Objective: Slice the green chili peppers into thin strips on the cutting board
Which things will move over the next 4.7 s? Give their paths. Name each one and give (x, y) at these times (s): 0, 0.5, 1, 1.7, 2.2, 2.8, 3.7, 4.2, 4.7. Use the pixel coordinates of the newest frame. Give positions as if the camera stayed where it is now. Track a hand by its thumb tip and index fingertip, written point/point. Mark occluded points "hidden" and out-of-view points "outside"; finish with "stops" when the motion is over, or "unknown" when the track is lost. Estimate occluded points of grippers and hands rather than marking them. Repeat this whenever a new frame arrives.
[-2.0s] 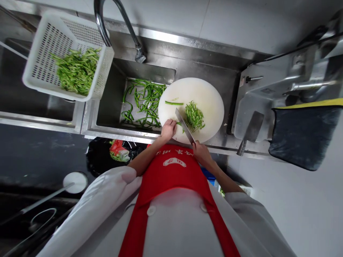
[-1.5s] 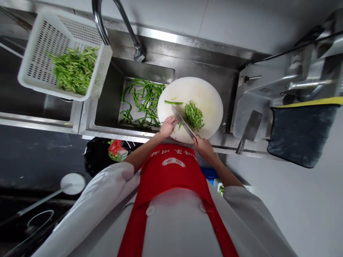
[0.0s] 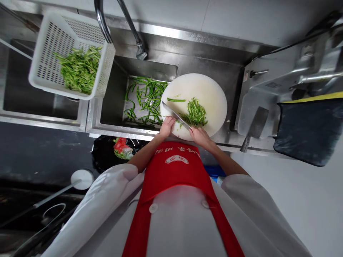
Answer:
steel cleaver with dark handle: (175, 114) (176, 117) (176, 117) (176, 117) (175, 116) (175, 126) (180, 125) (176, 120) (175, 116)
straight green chili pepper: (176, 100) (176, 100) (176, 100) (176, 100) (176, 100) (178, 101) hidden hidden (173, 119)
left hand: (175, 123)/(178, 121) (174, 123)/(178, 122) (172, 122)/(175, 120) (170, 120)/(172, 118) (166, 117)/(168, 116) (175, 99)/(174, 98) (178, 98)/(176, 84) (150, 109)/(151, 106) (170, 121)/(174, 121)
right hand: (191, 132)/(192, 134) (190, 131)/(191, 132) (189, 132)/(191, 133) (190, 130)/(191, 133) (187, 129)/(189, 131) (191, 138)/(193, 141) (178, 146)/(181, 134) (174, 147)/(177, 135) unknown

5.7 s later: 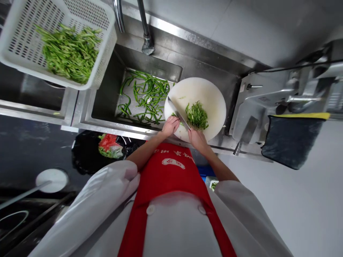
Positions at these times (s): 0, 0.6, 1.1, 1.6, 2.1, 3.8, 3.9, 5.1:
steel cleaver with dark handle: (178, 111) (177, 104) (176, 106) (175, 104) (181, 104) (192, 118) stops
left hand: (180, 123)/(182, 122) (177, 119)/(179, 119) (176, 119)/(179, 118) (175, 120)/(179, 118) (174, 118)/(176, 118) (151, 115)/(150, 113) (153, 118)/(155, 117) (168, 112)/(168, 106)
right hand: (187, 128)/(189, 129) (187, 123)/(188, 125) (184, 123)/(185, 124) (184, 121)/(185, 123) (189, 121)/(190, 123) (193, 133)/(195, 136) (193, 133)/(197, 137) (190, 140)/(193, 129)

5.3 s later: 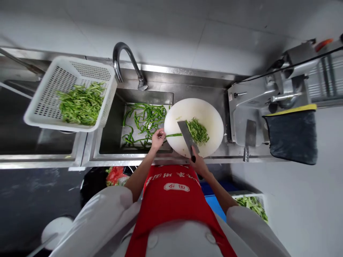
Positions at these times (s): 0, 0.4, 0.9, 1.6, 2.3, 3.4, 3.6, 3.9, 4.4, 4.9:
steel cleaver with dark handle: (186, 136) (182, 138) (182, 137) (179, 136) (191, 135) (183, 126) (184, 132) (183, 131) (182, 129) (182, 127)
long green chili pepper: (174, 137) (169, 138) (167, 136) (165, 136) (175, 142) (178, 131) stops
right hand: (191, 158)/(193, 145) (186, 161)/(187, 148) (182, 161)/(185, 148) (182, 163)/(182, 150) (195, 152)/(196, 149) (195, 149)/(194, 146) (194, 148)/(194, 146) (192, 146)/(193, 145) (191, 146)/(192, 145) (190, 144)/(191, 143)

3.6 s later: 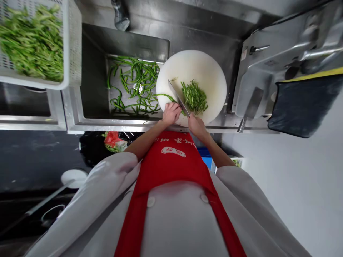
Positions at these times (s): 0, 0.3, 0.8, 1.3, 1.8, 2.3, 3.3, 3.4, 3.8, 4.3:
steel cleaver with dark handle: (178, 97) (177, 95) (176, 93) (175, 90) (170, 89) (173, 90) (175, 92) (173, 88) (177, 92) (182, 97)
long green chili pepper: (171, 99) (170, 98) (169, 97) (168, 97) (165, 95) (164, 95) (165, 100) (163, 100) (172, 106) (173, 100)
left hand: (181, 111)/(182, 110) (180, 111)/(181, 110) (179, 110)/(181, 110) (176, 107)/(178, 107) (174, 104)/(176, 103) (173, 104)/(176, 104) (176, 105)/(179, 105) (176, 105)/(178, 105) (169, 103)/(171, 102) (177, 106)/(177, 109)
right hand: (188, 116)/(188, 114) (186, 114)/(187, 113) (185, 113)/(186, 113) (184, 112)/(185, 111) (183, 113)/(182, 111) (180, 110)/(181, 110) (185, 110)/(186, 109) (185, 109)/(185, 109) (187, 110)/(188, 110) (189, 115)/(190, 116)

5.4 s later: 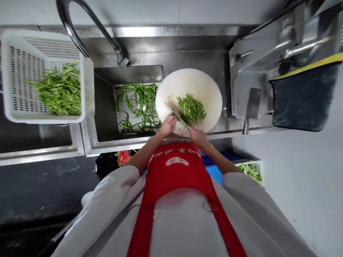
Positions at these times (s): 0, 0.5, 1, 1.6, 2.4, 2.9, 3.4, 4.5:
steel cleaver with dark handle: (177, 116) (172, 109) (178, 109) (177, 111) (189, 118) (189, 119) (191, 108) (175, 118)
right hand: (189, 130)/(190, 130) (186, 126)/(187, 126) (189, 124)/(191, 124) (188, 125)/(191, 125) (195, 130)/(197, 131) (191, 132)/(196, 134) (199, 121)/(200, 122) (181, 141)/(183, 127)

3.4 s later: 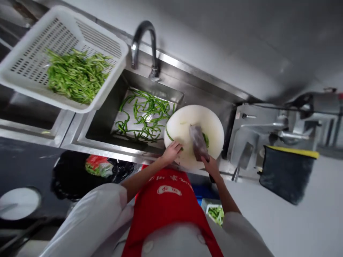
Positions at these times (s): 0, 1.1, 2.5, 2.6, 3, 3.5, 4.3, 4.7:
steel cleaver with dark handle: (198, 142) (182, 146) (191, 148) (191, 149) (190, 150) (189, 146) (189, 144) (186, 143)
curved green chili pepper: (170, 137) hidden (179, 140) (180, 140) (179, 136) (180, 135) (180, 132) (180, 132)
left hand: (181, 150)/(183, 148) (157, 144)/(160, 143) (170, 144)/(174, 144) (178, 146)/(181, 146) (184, 150)/(185, 150) (184, 150)/(185, 149) (182, 145)/(182, 144) (181, 144)/(183, 143)
right hand: (203, 158)/(202, 158) (180, 171)/(186, 157) (186, 174)/(190, 161) (188, 174)/(190, 162) (194, 173)/(192, 167) (196, 169)/(195, 170) (192, 163)/(191, 165) (191, 166)/(190, 166)

